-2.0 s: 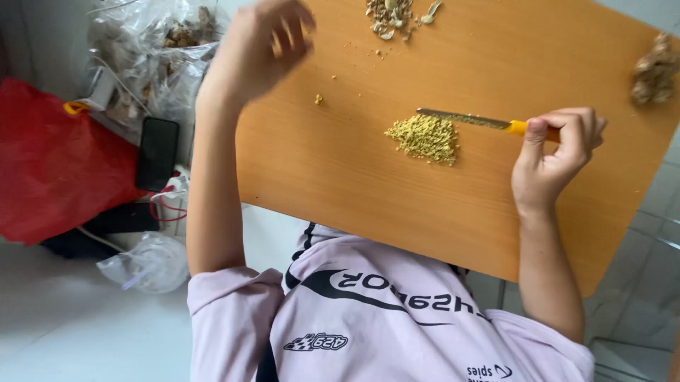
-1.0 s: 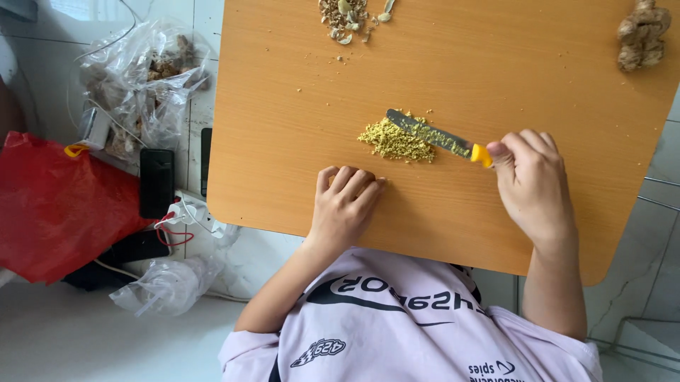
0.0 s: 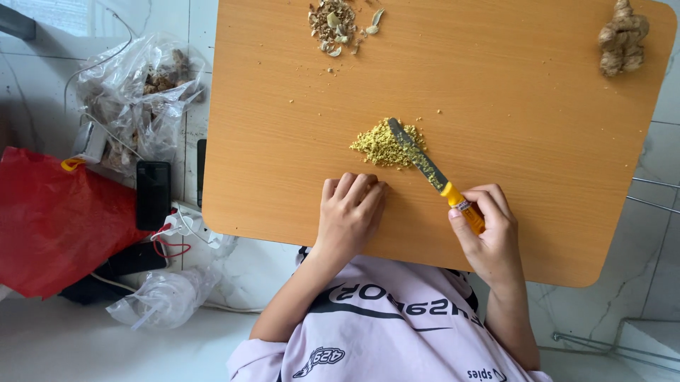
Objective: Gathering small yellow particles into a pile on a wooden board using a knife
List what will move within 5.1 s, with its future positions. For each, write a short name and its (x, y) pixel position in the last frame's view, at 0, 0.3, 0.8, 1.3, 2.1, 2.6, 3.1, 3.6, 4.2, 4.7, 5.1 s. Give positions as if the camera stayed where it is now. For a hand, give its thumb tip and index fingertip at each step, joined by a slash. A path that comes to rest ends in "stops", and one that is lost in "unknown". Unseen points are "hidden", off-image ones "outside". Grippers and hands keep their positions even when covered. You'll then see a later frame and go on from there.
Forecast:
yellow-handled knife: (439, 183) (437, 175) (425, 180) (423, 189) (437, 192) (431, 198) (460, 201) (452, 194) (416, 209) (406, 209) (406, 209)
left hand: (380, 188)/(384, 189) (417, 193)/(416, 194) (421, 186)/(422, 188) (399, 160)/(403, 164) (426, 193)/(428, 196) (404, 167)/(405, 168) (375, 153)/(377, 153) (391, 172)/(389, 174) (357, 182)/(365, 181) (339, 183)/(362, 163) (345, 184)/(362, 164)
right hand: (454, 209)/(457, 203) (450, 206)/(456, 195) (435, 210)/(442, 201) (438, 222)/(444, 214) (451, 224)/(458, 215) (446, 232)/(451, 225) (469, 230)/(485, 222) (463, 223)/(469, 220) (433, 230)/(435, 221) (423, 231)/(427, 219) (421, 231)/(426, 222)

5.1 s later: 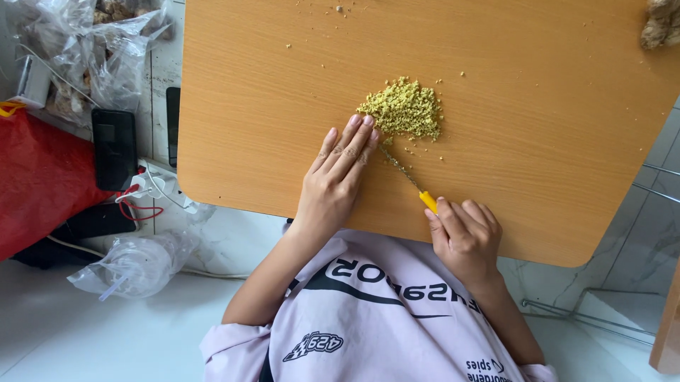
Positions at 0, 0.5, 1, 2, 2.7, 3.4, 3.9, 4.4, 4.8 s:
yellow-handled knife: (416, 187) (419, 186) (410, 192) (404, 192) (411, 184) (414, 191) (420, 196) (415, 195) (412, 195)
left hand: (355, 156)/(378, 134) (355, 155)/(380, 130) (355, 159)/(379, 130) (352, 158)/(377, 131) (353, 158)/(376, 131) (375, 157)/(374, 148) (381, 161)/(385, 159) (390, 171)/(386, 158) (390, 171)/(387, 170)
right hand: (431, 212)/(438, 202) (435, 214)/(444, 194) (423, 218)/(421, 198) (414, 214)/(411, 196) (424, 207)/(419, 191) (428, 216)/(429, 201) (435, 221)/(437, 203) (428, 223)/(431, 202) (425, 223)/(426, 204)

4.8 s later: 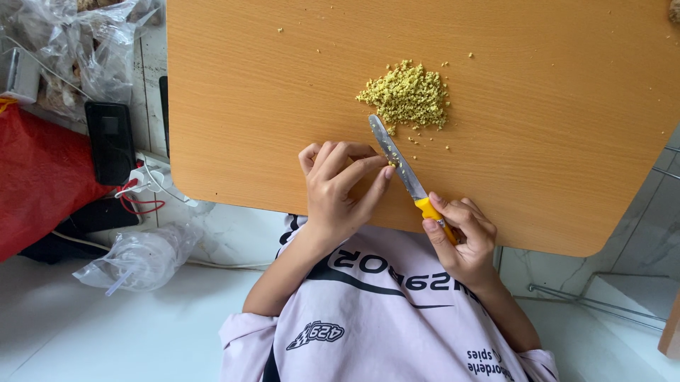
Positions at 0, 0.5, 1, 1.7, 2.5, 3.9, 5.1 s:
yellow-handled knife: (414, 189) (415, 189) (438, 183) (436, 183) (431, 189) (424, 184) (434, 189)
small ginger piece: (392, 163) (392, 162) (388, 150) (392, 141) (396, 146) (397, 151) (395, 152)
left hand: (390, 166)/(387, 165) (391, 166)/(388, 162) (381, 149)/(381, 152) (382, 150)/(391, 147) (390, 149)/(393, 152) (394, 154)/(392, 159) (392, 153)/(391, 159)
right hand: (428, 218)/(429, 199) (427, 218)/(429, 203) (448, 212)/(453, 197) (448, 209)/(451, 194) (443, 216)/(446, 201) (437, 208)/(433, 191) (452, 210)/(446, 196)

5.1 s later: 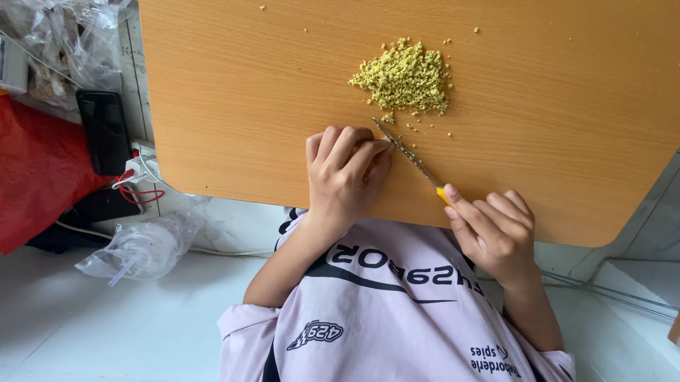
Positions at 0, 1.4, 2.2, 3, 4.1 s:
yellow-handled knife: (432, 181) (433, 180) (430, 181) (412, 170) (413, 176)
left hand: (386, 143)/(385, 150) (386, 143)/(381, 154) (386, 146)/(384, 151) (380, 145)/(379, 151) (370, 150)/(374, 149)
right hand: (451, 204)/(445, 189) (451, 203)/(444, 187) (449, 203)/(441, 186) (430, 191)/(424, 177) (431, 199)/(425, 179)

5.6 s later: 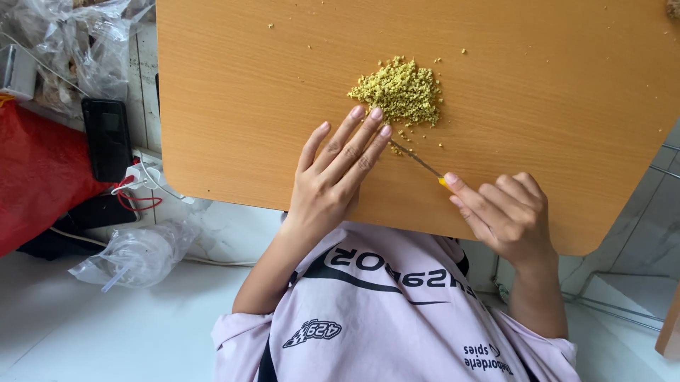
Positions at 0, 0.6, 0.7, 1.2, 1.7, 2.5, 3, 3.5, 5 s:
yellow-handled knife: (433, 173) (420, 175) (424, 169) (442, 144) (445, 131) (442, 136) (437, 150) (432, 154) (440, 125)
left hand: (368, 154)/(390, 130) (360, 181)/(370, 150) (372, 182)/(370, 143) (390, 180)/(377, 132) (401, 179)/(375, 128) (400, 173)/(375, 126) (400, 180)/(378, 129) (381, 167)/(375, 126) (382, 161)/(370, 114)
right hand: (457, 195)/(448, 176) (446, 190)/(430, 180) (451, 177)/(436, 175) (488, 143)/(475, 145) (493, 116)/(476, 127) (488, 125)/(477, 136) (471, 151)/(472, 153) (457, 170)/(466, 156) (496, 113)/(476, 126)

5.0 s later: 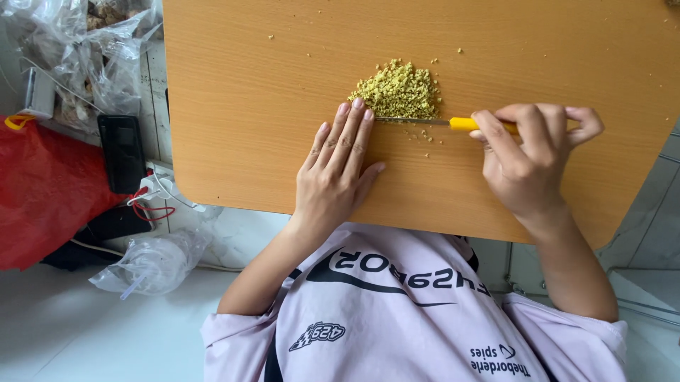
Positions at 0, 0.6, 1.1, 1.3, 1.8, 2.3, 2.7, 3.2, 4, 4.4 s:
yellow-handled knife: (440, 122) (440, 125) (435, 137) (430, 138) (428, 145) (435, 126) (436, 116) (438, 109) (435, 127) (439, 120)
left hand: (384, 160)/(370, 115) (385, 161)/(368, 116) (384, 163)/(369, 116) (385, 160)/(370, 112) (381, 159)/(371, 117) (366, 152)/(370, 113) (375, 151)/(362, 111) (392, 158)/(366, 110) stops
right hand: (495, 108)/(476, 122) (490, 115)/(475, 125) (477, 136)/(468, 142) (462, 140)/(459, 140) (455, 153)/(455, 145) (467, 124)/(462, 119) (478, 105)/(466, 113) (485, 94)/(468, 102) (474, 121)/(465, 128) (478, 109)/(472, 122)

